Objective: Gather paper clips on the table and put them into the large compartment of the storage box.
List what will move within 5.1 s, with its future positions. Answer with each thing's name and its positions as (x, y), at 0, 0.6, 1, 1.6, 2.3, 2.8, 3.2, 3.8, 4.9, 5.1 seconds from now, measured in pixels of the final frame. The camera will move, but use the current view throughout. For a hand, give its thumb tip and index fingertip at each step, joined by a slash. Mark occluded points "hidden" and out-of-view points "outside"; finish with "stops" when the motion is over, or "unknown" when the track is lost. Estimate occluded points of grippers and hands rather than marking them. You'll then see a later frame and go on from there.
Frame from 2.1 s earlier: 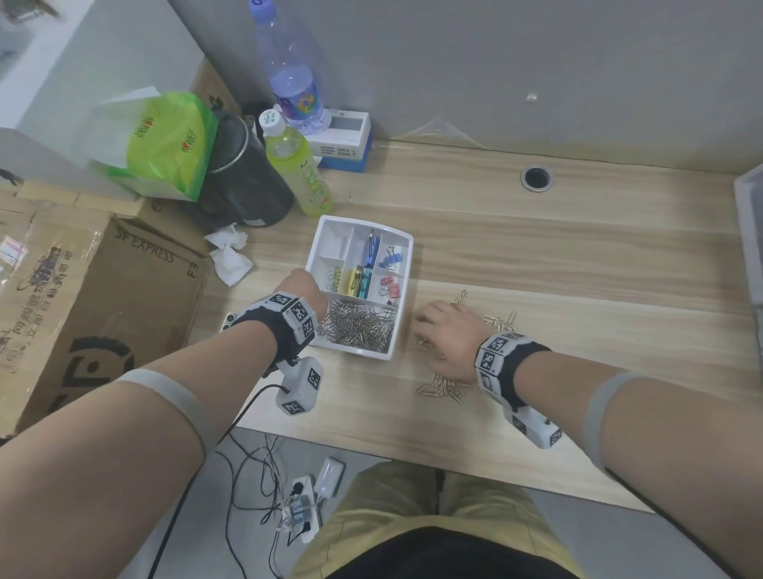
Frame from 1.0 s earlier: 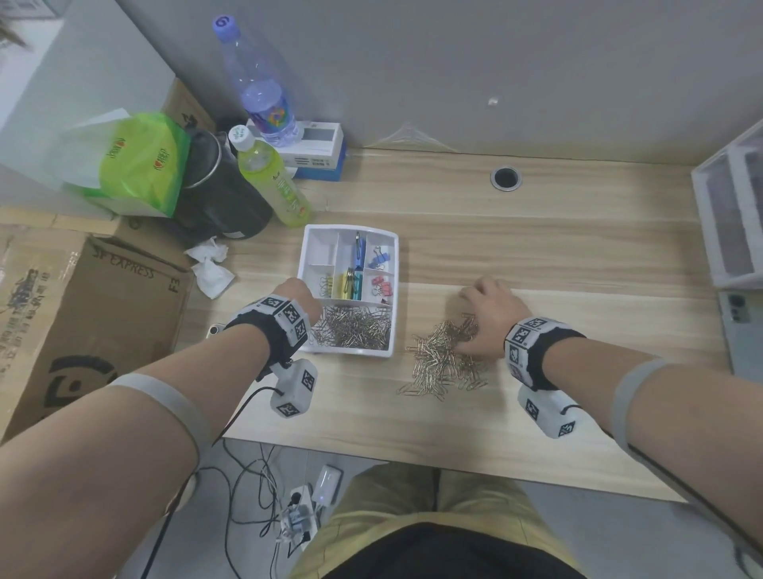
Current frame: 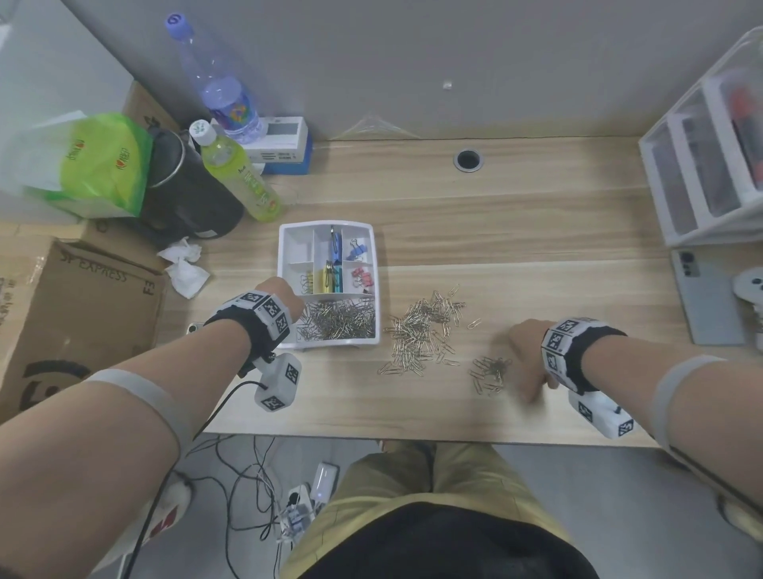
white compartment storage box: (329, 284) (329, 285) (329, 284) (329, 283) (332, 282) (331, 281) (331, 279) (324, 283) (311, 294) (310, 294)
bunch of silver paper clips: (423, 332) (425, 335) (422, 330) (414, 334) (409, 326) (397, 302) (351, 315) (404, 327) (386, 344) (407, 337)
left hand: (290, 304)/(287, 309) (289, 303)/(288, 309) (288, 303)/(288, 309) (285, 303)/(285, 307) (289, 300)/(289, 304) (288, 300)/(287, 304) (288, 301)/(287, 303) (281, 299)/(279, 303) (267, 311)/(265, 308) (267, 312)/(267, 313)
right hand: (529, 394)/(536, 373) (456, 366)/(472, 350) (438, 390)/(438, 390) (420, 372)/(420, 302) (420, 327)/(410, 324) (393, 309)/(386, 305) (350, 324)/(338, 317) (398, 312)/(397, 276) (386, 353)/(385, 357) (406, 341)/(409, 342)

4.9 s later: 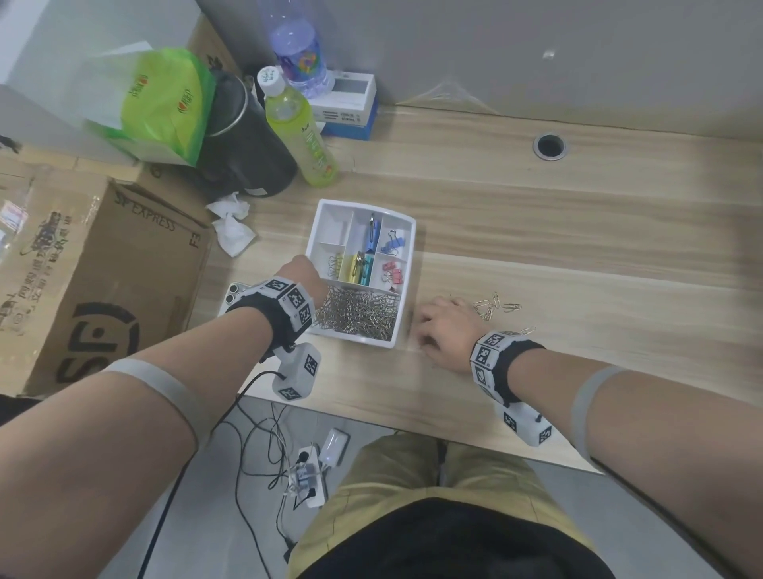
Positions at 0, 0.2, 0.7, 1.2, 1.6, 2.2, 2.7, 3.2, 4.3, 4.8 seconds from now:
white compartment storage box: (359, 272) (358, 273) (363, 272) (373, 269) (379, 267) stops
bunch of silver paper clips: (429, 337) (453, 334) (473, 331) (461, 328) (471, 325) (410, 306) (477, 330) (457, 327) (452, 328) (446, 328)
left hand: (311, 283)/(310, 280) (311, 285)/(312, 286) (317, 283)/(318, 286) (328, 280)/(328, 283) (333, 279)/(334, 283) stops
right hand: (428, 346)/(426, 349) (451, 337)/(455, 338) (476, 371)/(466, 300) (462, 335)/(456, 323) (471, 333)/(463, 335) (404, 312)/(395, 302) (512, 358)/(502, 277) (470, 340)/(470, 305) (445, 369)/(449, 296) (451, 329)/(446, 326)

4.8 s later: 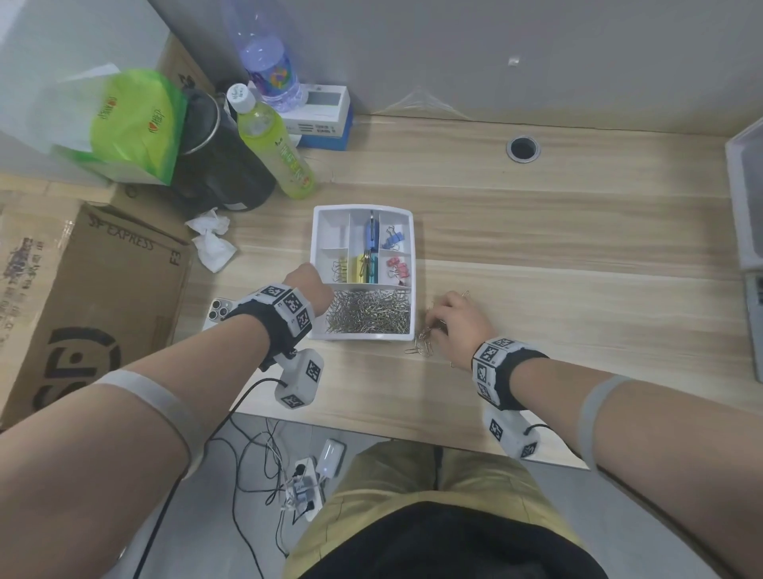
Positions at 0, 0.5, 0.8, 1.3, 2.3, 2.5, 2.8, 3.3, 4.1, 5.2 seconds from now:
bunch of silver paper clips: (430, 333) (444, 317) (391, 306) (437, 332) (419, 324) (424, 325) (430, 323) (416, 304) (445, 324) (441, 334)
right hand: (436, 333)/(430, 331) (445, 314)/(435, 319) (382, 315)/(375, 308) (448, 330)/(448, 274) (405, 351)/(412, 305) (420, 338)/(415, 328) (433, 330)/(426, 331) (410, 314)/(403, 311) (467, 311)/(458, 293) (437, 343)/(425, 334)

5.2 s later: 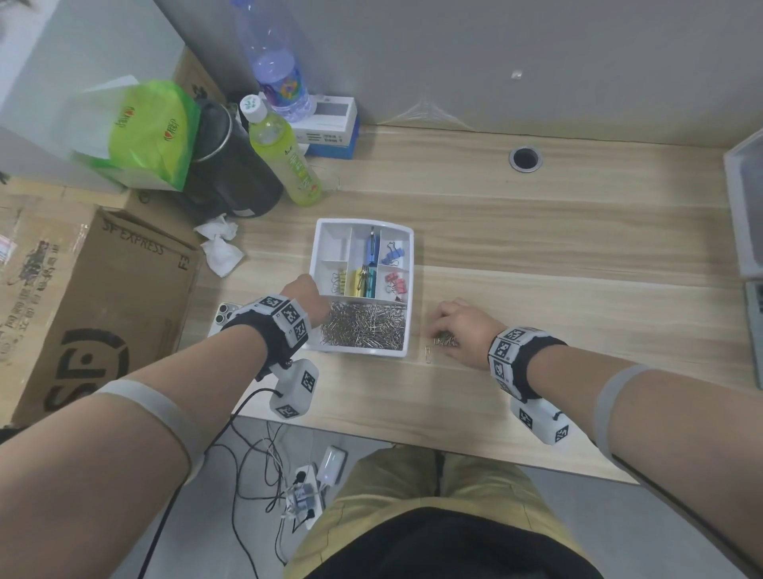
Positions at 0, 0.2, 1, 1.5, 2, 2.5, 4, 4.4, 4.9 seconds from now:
bunch of silver paper clips: (445, 339) (450, 336) (420, 320) (396, 315) (427, 328) (456, 340) (444, 340) (442, 333) (388, 318)
right hand: (441, 349)/(429, 339) (450, 344)/(437, 340) (415, 325)/(405, 324) (403, 320)/(381, 313) (382, 333)/(359, 327) (454, 316)/(437, 293) (461, 342)/(440, 341) (451, 341)/(435, 333) (388, 326)/(378, 314)

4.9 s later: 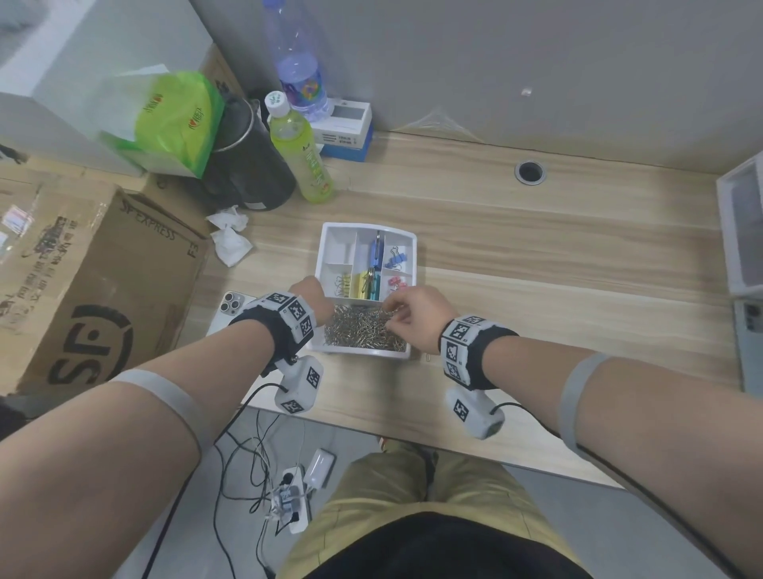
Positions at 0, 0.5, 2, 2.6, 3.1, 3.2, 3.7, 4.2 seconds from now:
white compartment storage box: (365, 289) (365, 290) (364, 290) (364, 290) (374, 288) (378, 287) (378, 286) (385, 284)
bunch of silver paper clips: (393, 313) (476, 351) (430, 343) (421, 332) hidden hidden hidden hidden
left hand: (322, 302)/(319, 301) (322, 302)/(321, 304) (318, 303)/(320, 305) (321, 302)/(320, 305) (329, 299)/(328, 301) (333, 298)/(331, 300) (335, 294)/(331, 293) (343, 287)/(343, 291)
right hand: (392, 321)/(383, 309) (495, 361)/(480, 353) (424, 354)/(432, 328) (440, 346)/(421, 335) (398, 323)/(391, 305) (386, 331)/(381, 314) (445, 349)/(430, 329) (411, 316)/(405, 292)

